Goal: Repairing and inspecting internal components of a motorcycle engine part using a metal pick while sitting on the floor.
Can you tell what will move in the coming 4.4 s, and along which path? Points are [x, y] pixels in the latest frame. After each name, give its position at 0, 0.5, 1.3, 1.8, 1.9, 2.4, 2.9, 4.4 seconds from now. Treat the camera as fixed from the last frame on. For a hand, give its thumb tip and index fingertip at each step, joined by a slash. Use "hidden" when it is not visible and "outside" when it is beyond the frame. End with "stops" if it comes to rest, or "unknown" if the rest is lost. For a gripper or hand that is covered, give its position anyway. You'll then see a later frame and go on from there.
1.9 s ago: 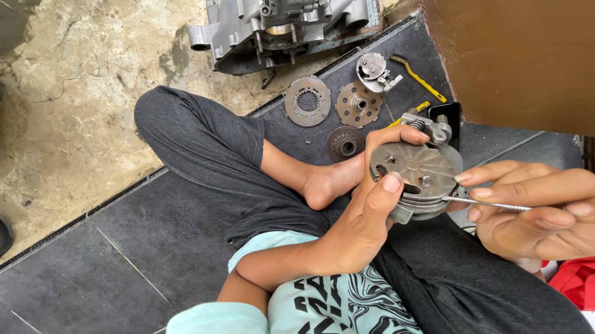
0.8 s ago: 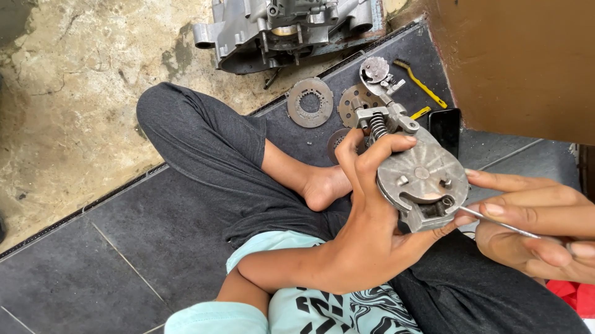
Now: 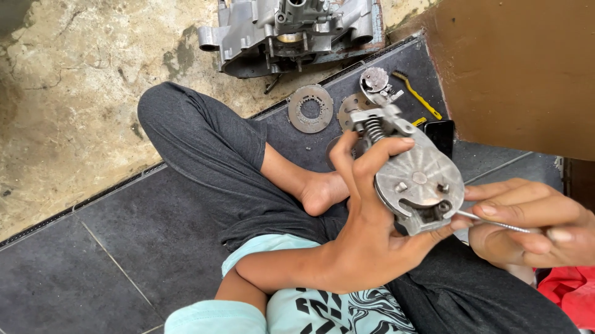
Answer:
metal housing with round pulley and spring: [416, 176] [440, 201] [440, 201] [437, 194] [437, 194] [435, 193] [435, 190] [430, 179]
thin metal pick: [495, 223] [515, 230] [488, 224] [476, 223] [487, 222] [489, 205] [465, 211] [453, 219]
left hand: [461, 216]/[408, 141] [428, 225]/[463, 169] [416, 202]/[458, 171] [407, 175]/[451, 161] [398, 167]/[449, 159] [394, 161]/[446, 157] [417, 177]/[448, 161] [394, 149]/[440, 148]
right hand: [540, 251]/[566, 233] [572, 262]/[573, 228] [552, 252]/[500, 216] [501, 239]/[541, 219] [493, 225]/[506, 211] [538, 251]/[558, 219] [489, 239]/[543, 235] [463, 244]/[485, 227]

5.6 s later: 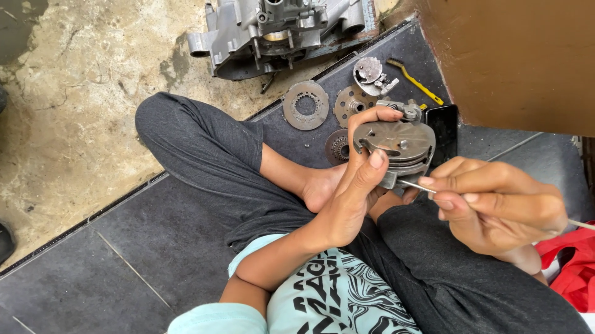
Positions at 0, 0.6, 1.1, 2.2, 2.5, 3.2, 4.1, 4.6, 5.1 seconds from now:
metal housing with round pulley and spring: [398, 148] [394, 150] [384, 136] [376, 142] [365, 142] [365, 134] [402, 149] [379, 161] [386, 163]
thin metal pick: [423, 188] [487, 169] hidden hidden hidden hidden hidden hidden hidden
left hand: [380, 150]/[394, 112] [434, 196]/[390, 116] [432, 172]/[339, 92] [434, 173]/[308, 101] [425, 168]/[293, 99] [426, 165]/[299, 91] [437, 183]/[319, 98] [421, 194]/[320, 149] [435, 197]/[330, 152]
right hand: [445, 199]/[464, 203] [473, 176]/[486, 167] [418, 151]/[404, 132] [435, 122]/[423, 138] [433, 126]/[418, 130] [428, 145]/[427, 136] [472, 127]/[458, 113] [453, 131]/[431, 123] unknown

